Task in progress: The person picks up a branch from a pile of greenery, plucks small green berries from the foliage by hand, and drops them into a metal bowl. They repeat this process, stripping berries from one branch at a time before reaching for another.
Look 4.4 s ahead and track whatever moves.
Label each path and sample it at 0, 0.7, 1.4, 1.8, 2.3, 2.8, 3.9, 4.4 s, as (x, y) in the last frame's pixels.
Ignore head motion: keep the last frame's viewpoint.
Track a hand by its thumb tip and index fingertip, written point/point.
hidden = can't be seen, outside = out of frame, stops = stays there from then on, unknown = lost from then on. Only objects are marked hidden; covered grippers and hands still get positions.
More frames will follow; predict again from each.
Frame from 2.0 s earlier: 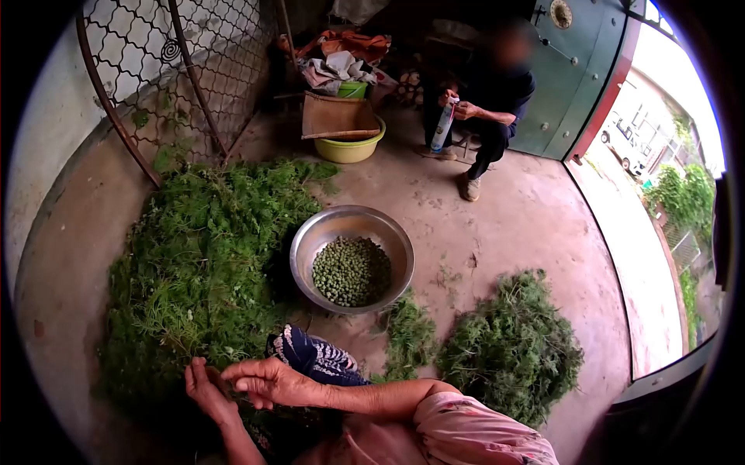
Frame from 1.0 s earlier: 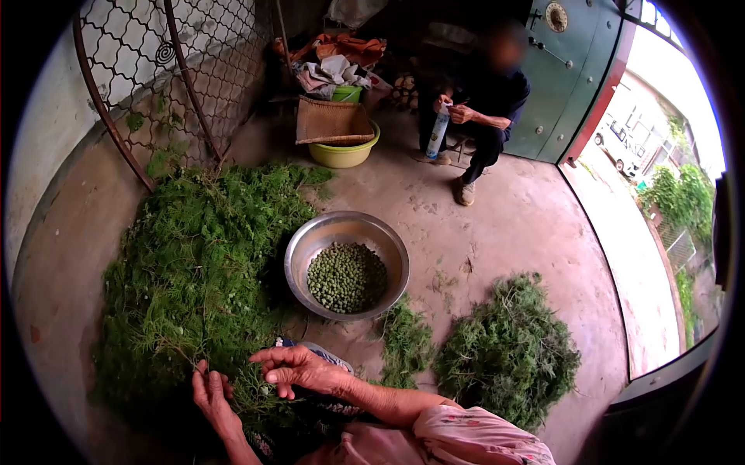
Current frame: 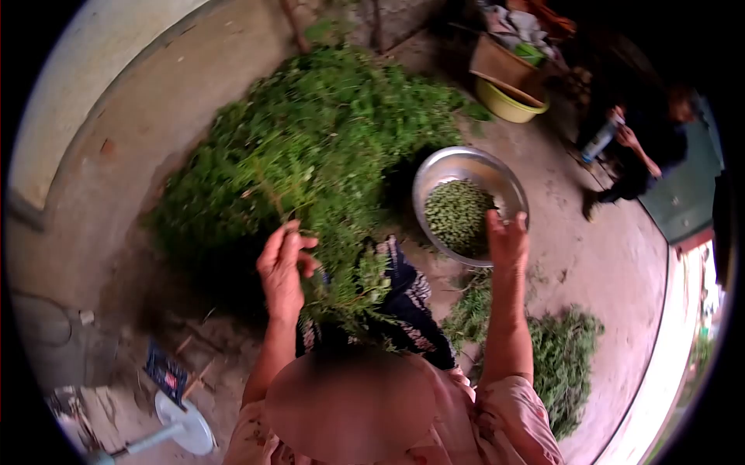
green cypress branch: (312, 246) (299, 249) (264, 260) (263, 258) (265, 264) (279, 267) (290, 272) (308, 265)
left hand: (292, 236)/(296, 223) (291, 229)/(298, 219) (247, 193)/(248, 195) (258, 210)/(252, 202) (270, 225)/(259, 221) (280, 232)/(269, 229) (268, 217)/(267, 212) (272, 222)/(265, 215)
right hand: (524, 211)/(508, 205) (319, 315)/(305, 292) (329, 269)/(317, 260) (292, 192)/(289, 164) (284, 202)/(292, 197) (358, 163)/(348, 163) (453, 182)/(445, 184) (456, 214)/(452, 202)

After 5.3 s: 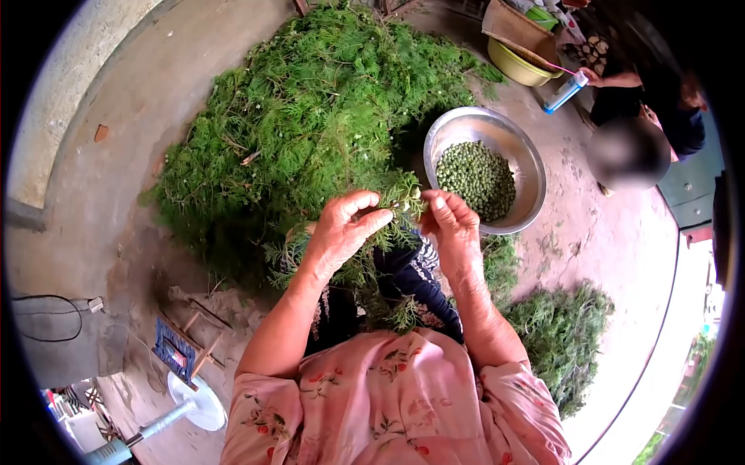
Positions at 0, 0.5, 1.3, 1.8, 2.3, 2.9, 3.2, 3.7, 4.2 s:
green cypress branch: (367, 246) (372, 251) (370, 266) (365, 266) (387, 262) (366, 255) (351, 262) (332, 258) (335, 252)
left hand: (390, 215)/(379, 212) (391, 226)/(385, 225) (385, 225)/(379, 235) (378, 220)/(365, 234) (395, 222)/(392, 228) (354, 204)/(361, 191) (259, 221)/(263, 210) (264, 268)/(267, 264) (298, 293)/(296, 291)
right hand: (437, 198)/(424, 198) (434, 187)/(432, 191) (400, 212)/(395, 210) (406, 220)/(404, 217) (420, 214)/(414, 223) (526, 185)/(526, 180) (451, 206)/(445, 206) (331, 306)/(327, 283) (330, 300)/(327, 280)

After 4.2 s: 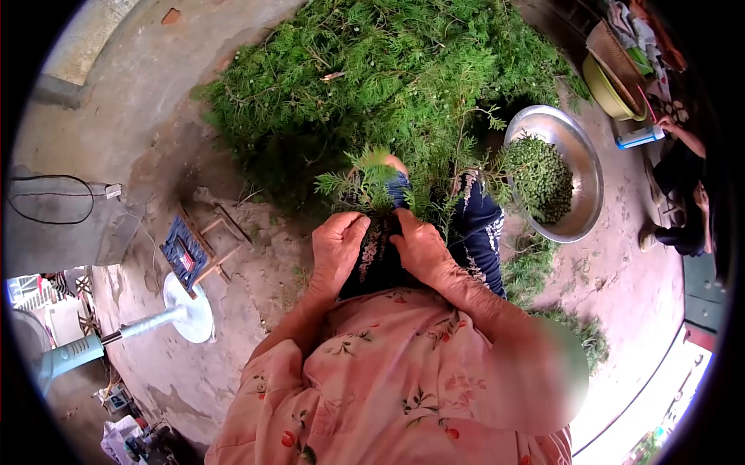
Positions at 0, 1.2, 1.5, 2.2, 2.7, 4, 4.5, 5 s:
green cypress branch: (419, 192) (443, 192) (449, 195) (471, 206) (458, 205) (385, 152) (393, 190) (435, 210)
left hand: (366, 222)/(362, 219) (396, 205)/(418, 198) (421, 203)/(421, 199) (444, 229)/(442, 224) (443, 201)/(415, 163) (323, 81)/(339, 80) (339, 116)/(355, 114) (403, 159)/(398, 135)
right hand: (395, 240)/(399, 218) (403, 233)/(397, 225) (432, 227)/(423, 212) (471, 218)/(460, 219) (587, 204)/(579, 199) (492, 185)/(488, 169) (468, 213)/(464, 200) (496, 219)/(499, 210)

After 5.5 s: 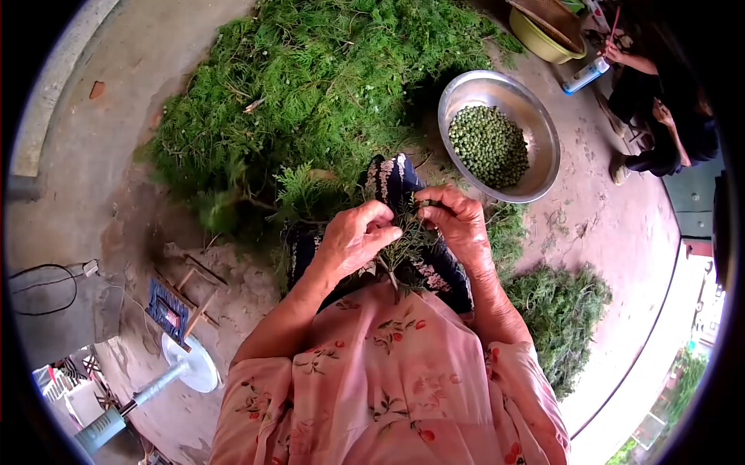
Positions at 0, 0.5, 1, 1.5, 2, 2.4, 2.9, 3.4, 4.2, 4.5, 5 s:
handful of small green berries: hidden hidden (416, 213) (414, 216) (410, 221) (466, 190) (458, 195) (440, 199) hidden hidden hidden
left hand: (395, 239)/(389, 223) (412, 231)/(392, 236) (406, 226)/(388, 229) (405, 236)/(391, 232) (403, 235)/(389, 234) (403, 222)/(394, 217) (432, 216)/(436, 193) (430, 213)/(433, 199) (415, 225)/(419, 223) (407, 223)/(415, 220) (407, 215)/(408, 217)
right hand: (421, 211)/(419, 197) (418, 216)/(420, 202) (443, 203)/(439, 196) (416, 213)/(412, 209) (407, 223)/(403, 216) (476, 179)/(465, 182) (476, 183)/(456, 183) (450, 190)/(437, 190) (434, 202)/(421, 195) (426, 208)/(413, 203) (478, 179)/(472, 176)

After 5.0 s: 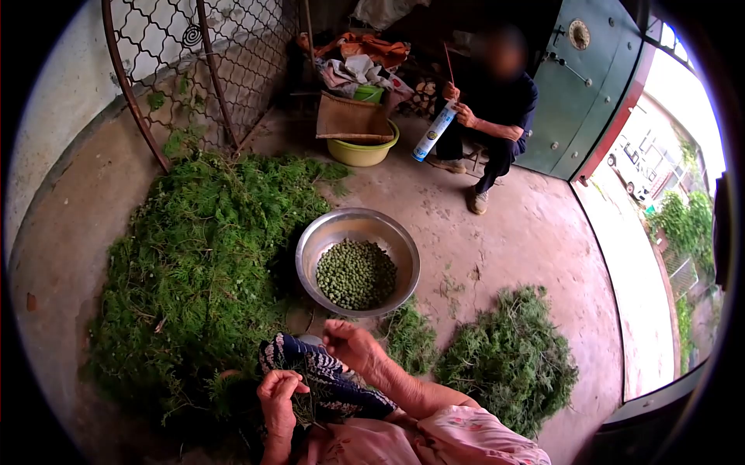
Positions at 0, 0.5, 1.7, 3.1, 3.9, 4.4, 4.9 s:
green cypress branch: (256, 398) (256, 398) (251, 393) (221, 317) (325, 291) (285, 344) (255, 393)
left hand: (294, 378)/(295, 379) (300, 376)/(300, 376) (273, 376)/(266, 366) (219, 410)/(196, 395) (286, 384)/(279, 374) (248, 342)/(243, 334) (224, 384)/(225, 381)
right hand: (333, 324)/(328, 325) (375, 254)/(378, 248) (283, 378)/(275, 361) (285, 364)/(277, 337) (345, 307)/(327, 308) (330, 361)/(313, 371) (302, 394)/(305, 389)

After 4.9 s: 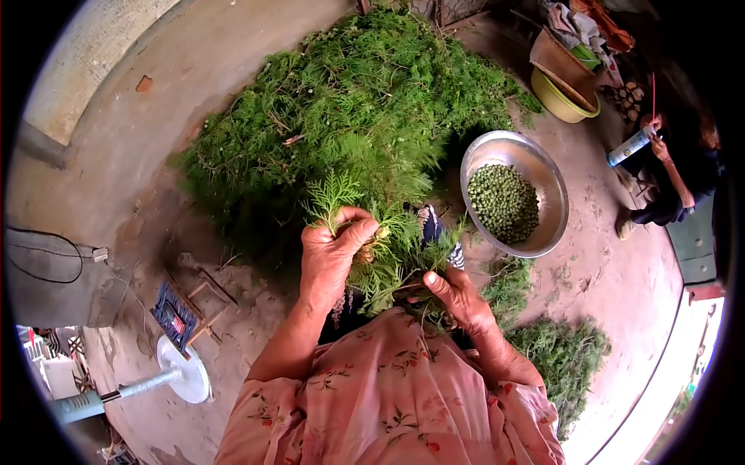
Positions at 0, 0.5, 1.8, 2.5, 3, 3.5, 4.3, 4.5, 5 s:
green cypress branch: (384, 250) (385, 256) (381, 253) (407, 191) (529, 208) (605, 296) hidden hidden hidden
left hand: (372, 221)/(372, 219) (388, 244)/(385, 243) (330, 218)/(337, 216) (289, 202)/(297, 190) (350, 211)/(354, 206) (361, 197)/(364, 195) (384, 254)/(385, 244) (390, 259)/(392, 247) (316, 216)/(314, 198)
right hand: (427, 279)/(423, 274) (424, 261)/(428, 233) (544, 210)/(521, 205) (482, 224)/(483, 217) (589, 240)/(585, 233) (614, 341)/(613, 339) (462, 262)/(481, 233) (424, 270)/(440, 227) (434, 232)/(447, 208)

